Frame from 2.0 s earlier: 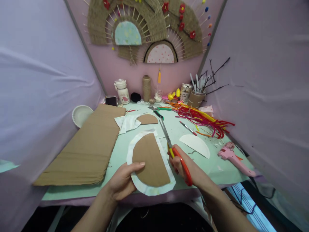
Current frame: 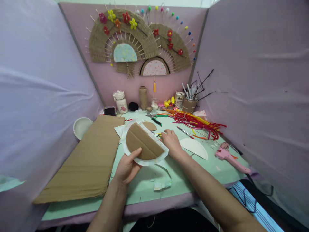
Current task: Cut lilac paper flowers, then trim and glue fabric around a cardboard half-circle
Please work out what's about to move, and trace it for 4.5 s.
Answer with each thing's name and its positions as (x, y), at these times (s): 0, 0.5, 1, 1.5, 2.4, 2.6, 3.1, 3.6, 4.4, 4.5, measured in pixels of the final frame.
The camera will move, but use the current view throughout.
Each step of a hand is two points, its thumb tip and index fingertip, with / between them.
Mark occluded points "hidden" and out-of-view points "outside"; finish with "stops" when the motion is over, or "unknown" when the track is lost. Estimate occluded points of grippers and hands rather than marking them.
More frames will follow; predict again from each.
cardboard half-circle with pale fabric backing: (143, 144) (149, 148) (150, 148) (152, 141) (155, 162) (156, 162) (156, 163) (143, 152) (129, 152) (127, 152)
left hand: (142, 148)/(138, 136) (151, 152)/(145, 139) (151, 151)/(146, 140) (148, 152)/(146, 139) (146, 163)/(146, 147) stops
right hand: (159, 138)/(159, 137) (157, 139)/(155, 144) (162, 137)/(157, 143) (160, 151)/(162, 153) (169, 152)/(161, 145) (170, 152)/(163, 145) (170, 155)/(164, 143) (160, 152)/(159, 148) (162, 141)/(164, 139) (164, 142)/(167, 140)

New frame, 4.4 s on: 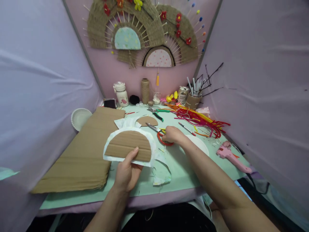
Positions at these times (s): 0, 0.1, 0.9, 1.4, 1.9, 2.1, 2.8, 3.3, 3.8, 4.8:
cardboard half-circle with pale fabric backing: (129, 146) (127, 146) (114, 153) (114, 156) (114, 157) (114, 157) (113, 156) (113, 156) (117, 154) (119, 153)
scissors with red and yellow handles: (160, 132) (162, 132) (162, 163) (161, 169) (161, 169) (160, 169) (162, 171) (165, 172) stops
left hand: (139, 147)/(134, 138) (137, 146)/(132, 137) (128, 145)/(120, 138) (128, 148)/(122, 143) (128, 149)/(120, 143) (128, 149)/(121, 143) (127, 149)/(121, 142) (126, 149)/(121, 141) (127, 151)/(121, 141) (130, 152)/(121, 142)
right hand: (163, 136)/(165, 134) (165, 137)/(168, 135) (161, 174)/(160, 169) (156, 183)/(162, 178) (155, 184)/(163, 180) (154, 184)/(163, 180) (156, 186)/(166, 182) (161, 186)/(167, 182) (162, 191)/(168, 183) (165, 190)/(169, 182)

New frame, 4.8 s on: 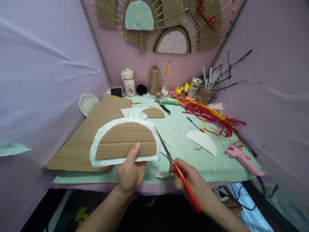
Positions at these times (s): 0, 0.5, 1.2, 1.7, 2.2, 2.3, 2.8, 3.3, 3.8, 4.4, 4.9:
cardboard half-circle with pale fabric backing: (126, 141) (126, 140) (129, 141) (130, 142) (132, 142) (132, 142) (133, 142) stops
scissors with red and yellow handles: (174, 166) (174, 166) (176, 166) (177, 167) (177, 167) (177, 167) (177, 167) (178, 169) stops
left hand: (137, 141)/(128, 130) (139, 143)/(129, 130) (142, 143)/(134, 131) (140, 142)/(135, 131) (144, 145)/(136, 133) (143, 146)/(136, 133) (141, 145)/(138, 132) (142, 146)/(139, 133) (142, 146)/(140, 133) (144, 149)/(142, 135) (140, 145)/(140, 134)
right hand: (169, 182)/(174, 175) (173, 187)/(175, 176) (172, 184)/(176, 176) (174, 186)/(176, 176) (174, 184)/(179, 176) (174, 185)/(179, 176) (174, 186)/(179, 179) (177, 187)/(180, 179) (178, 190)/(180, 180) (181, 189)/(180, 179) (180, 187)/(180, 181)

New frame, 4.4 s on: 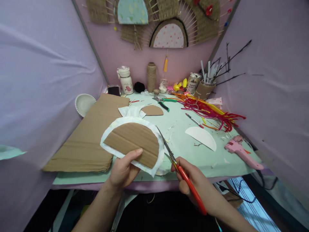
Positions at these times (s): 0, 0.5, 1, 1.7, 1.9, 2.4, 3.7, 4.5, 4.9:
cardboard half-circle with pale fabric backing: (133, 144) (131, 143) (133, 144) (132, 144) (132, 144) (134, 146) (135, 148) stops
left hand: (141, 147)/(139, 133) (137, 145)/(137, 133) (136, 143)/(137, 132) (135, 143)/(136, 132) (134, 143)/(136, 131) (137, 144)/(139, 133) (135, 143)/(139, 139) (137, 146)/(141, 141) (134, 144)/(142, 138)

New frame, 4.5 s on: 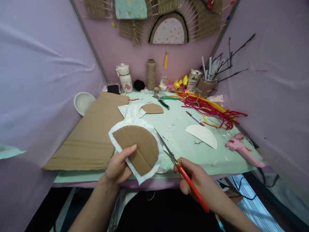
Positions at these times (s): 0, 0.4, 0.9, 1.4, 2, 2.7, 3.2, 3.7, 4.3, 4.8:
cardboard half-circle with pale fabric backing: (137, 148) (137, 148) (139, 150) (141, 152) (140, 152) (141, 154) (141, 154) (142, 158) (139, 158) (141, 161)
left hand: (136, 145)/(141, 140) (133, 142)/(141, 136) (135, 144)/(142, 141) (137, 146)/(144, 142) (135, 144)/(143, 142) (137, 147)/(146, 145) (134, 144)/(142, 143) (136, 147)/(143, 148) (133, 146)/(142, 146) (135, 148)/(144, 150)
right hand: (181, 181)/(181, 176) (178, 180)/(182, 176) (179, 185)/(181, 178) (178, 185)/(181, 178) (181, 184)/(181, 177) (183, 186)/(182, 178) (184, 184)/(181, 177) (186, 187)/(180, 178) (183, 185)/(180, 179) (186, 188)/(181, 180)

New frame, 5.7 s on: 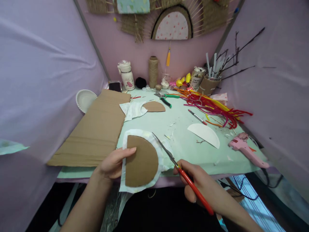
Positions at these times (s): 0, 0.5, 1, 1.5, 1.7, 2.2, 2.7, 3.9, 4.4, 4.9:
cardboard half-circle with pale fabric backing: (141, 160) (140, 163) (142, 166) (142, 167) (141, 166) (137, 167) (136, 170) (133, 170) stops
left hand: (136, 150)/(143, 151) (133, 148)/(142, 152) (134, 149)/(143, 153) (136, 150)/(145, 154) (135, 150)/(143, 155) (132, 152)/(139, 155) (132, 156)/(141, 159) (133, 158)/(140, 161) (135, 162)/(142, 164) (135, 162)/(142, 163)
right hand: (188, 191)/(181, 180) (185, 194)/(179, 179) (185, 191)/(183, 182) (190, 192)/(185, 182) (190, 192)/(184, 182) (189, 191)/(181, 184) (184, 198)/(180, 185) (187, 200)/(185, 186) (184, 202)/(184, 186) (184, 199)/(184, 187)

